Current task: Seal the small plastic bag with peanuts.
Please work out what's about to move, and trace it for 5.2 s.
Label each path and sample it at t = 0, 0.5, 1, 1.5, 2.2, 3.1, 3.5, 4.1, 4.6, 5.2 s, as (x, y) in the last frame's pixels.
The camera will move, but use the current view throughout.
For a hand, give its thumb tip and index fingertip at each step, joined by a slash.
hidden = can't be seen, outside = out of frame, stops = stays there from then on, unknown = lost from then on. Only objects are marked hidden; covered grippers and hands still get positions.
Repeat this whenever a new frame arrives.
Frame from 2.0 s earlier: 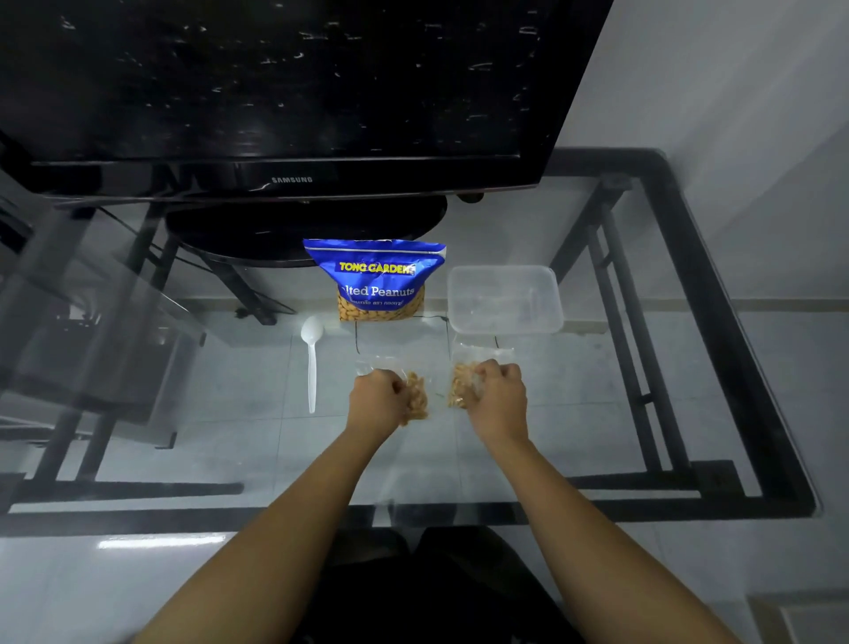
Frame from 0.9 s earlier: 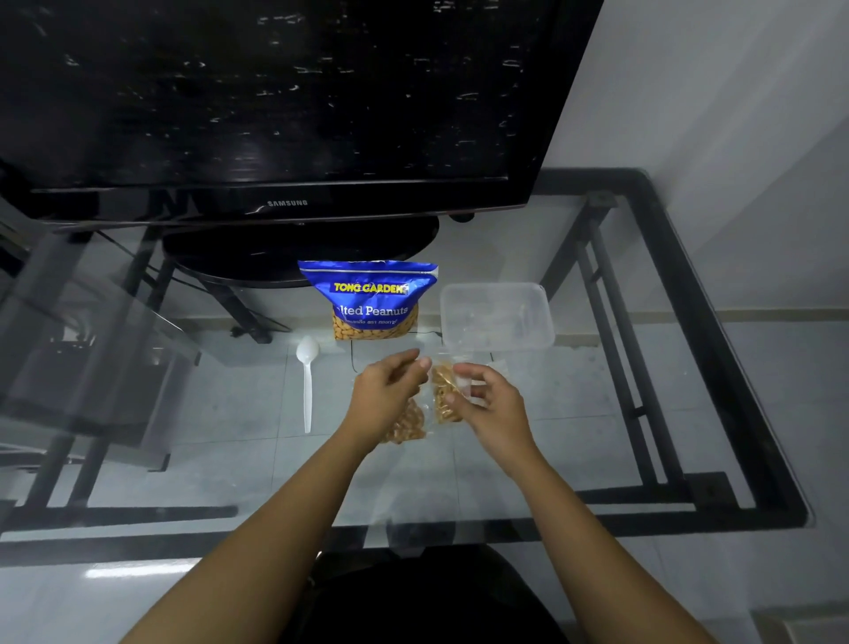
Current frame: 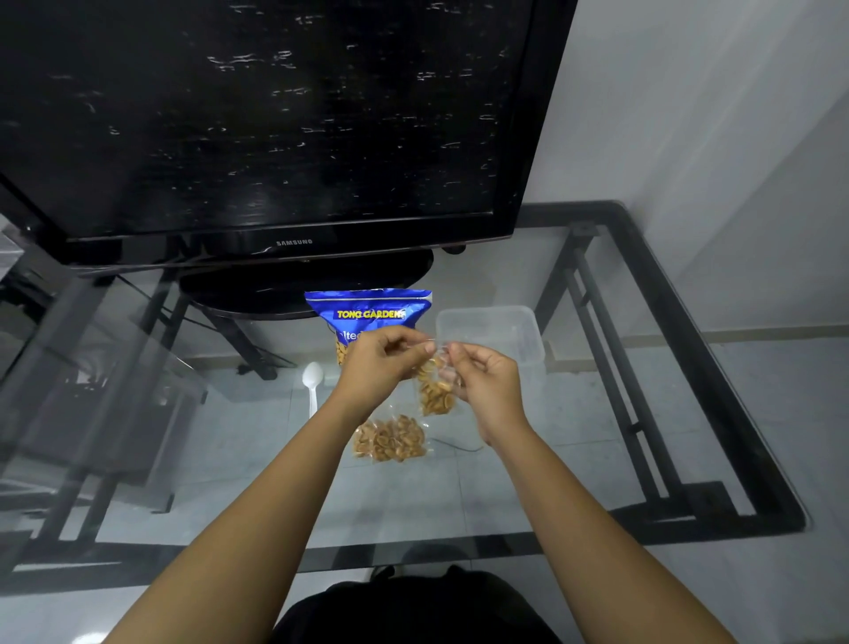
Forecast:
small clear bag of peanuts: (435, 386) (448, 383) (459, 390) (429, 439) stops
small clear bag of peanuts: (486, 400) (486, 400) (486, 400) (491, 415) (459, 400) (453, 397) (465, 385) (469, 378) (472, 402) (453, 427)
left hand: (432, 344)/(433, 342) (437, 346)/(434, 353) (435, 362)/(437, 362) (416, 430)/(416, 426) (430, 370)/(427, 370) (452, 363)/(445, 369) (446, 354)/(444, 360) (458, 351)/(454, 356) (466, 415)/(463, 405) (447, 427)/(434, 420)
right hand: (451, 347)/(443, 348) (458, 340)/(455, 346) (473, 344)/(467, 349) (502, 421)/(497, 408) (459, 418)/(465, 393) (465, 357)/(461, 361) (476, 343)/(471, 349) (482, 338)/(477, 343) (491, 364)/(482, 374) (479, 399)/(475, 398)

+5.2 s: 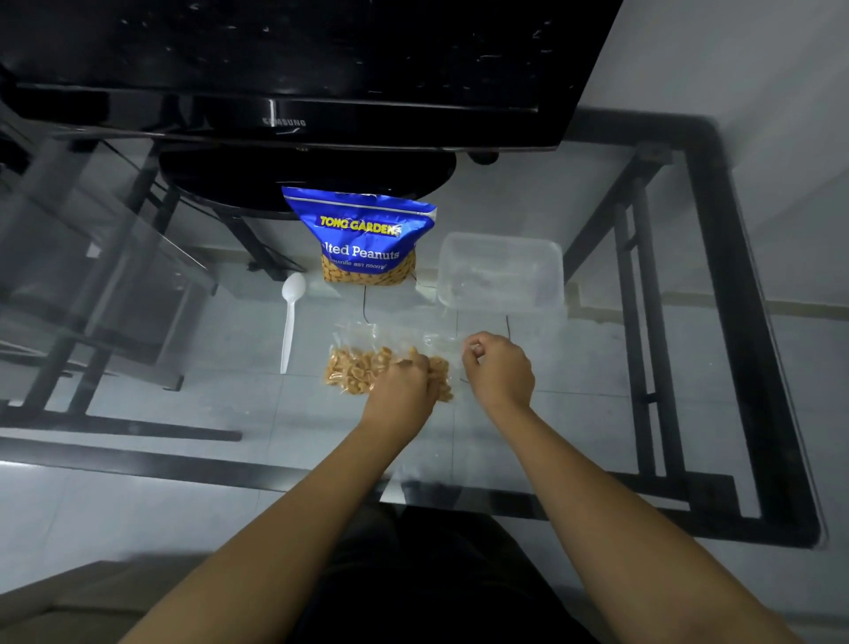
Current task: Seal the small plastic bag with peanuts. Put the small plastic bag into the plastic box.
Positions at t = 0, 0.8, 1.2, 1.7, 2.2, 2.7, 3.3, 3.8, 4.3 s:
small clear bag of peanuts: (405, 361) (405, 361) (405, 361) (405, 361) (405, 361) (405, 361) (446, 376) (453, 365) (487, 260)
small clear bag of peanuts: (438, 372) (438, 376) (438, 376) (438, 376) (438, 376) (436, 374) (478, 376) (484, 370) (510, 268)
clear plastic box lid: (501, 272) (497, 270) (515, 257) (632, 271) (608, 303) stops
left hand: (430, 371)/(418, 360) (442, 287)/(426, 274) (445, 277)/(436, 268) (444, 272)/(429, 261) (427, 284)/(419, 281) (384, 371)/(367, 355) (438, 369)/(411, 342) (453, 363)/(450, 365) (484, 259)/(480, 260)
right hand: (474, 345)/(470, 342) (535, 303)/(556, 284) (565, 279)/(585, 264) (625, 313)/(676, 283) (603, 340)/(650, 320) (436, 392)/(452, 363) (479, 393)/(486, 361) (489, 389)/(495, 352) (520, 278)/(527, 247)

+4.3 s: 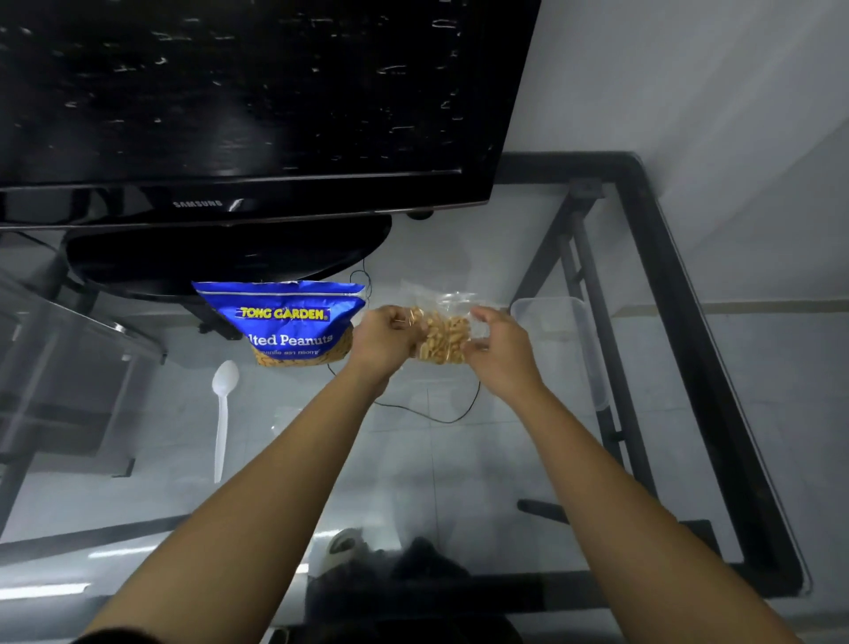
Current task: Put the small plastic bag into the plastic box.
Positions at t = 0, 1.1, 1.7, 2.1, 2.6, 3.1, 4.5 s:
small clear bag of peanuts: (427, 331) (414, 361) stops
small clear bag of peanuts: (455, 332) (461, 359) stops
pair of small clear peanut bags: hidden (287, 469) (383, 471) (439, 379) (445, 356) (444, 373) (444, 373)
clear plastic box lid: (561, 351) (561, 351) (561, 351) (561, 351) (561, 351) (561, 351) (446, 359)
left hand: (426, 328)/(421, 329) (275, 463)/(265, 443) (370, 472)/(371, 445) (421, 381)/(417, 350) (406, 357)/(409, 340) (373, 372)/(371, 339) (382, 368)/(372, 353)
right hand: (465, 344)/(469, 308) (304, 484)/(330, 446) (390, 472)/(411, 439) (450, 380)/(463, 351) (469, 356)/(473, 340) (524, 400)/(589, 379) (506, 350)/(511, 340)

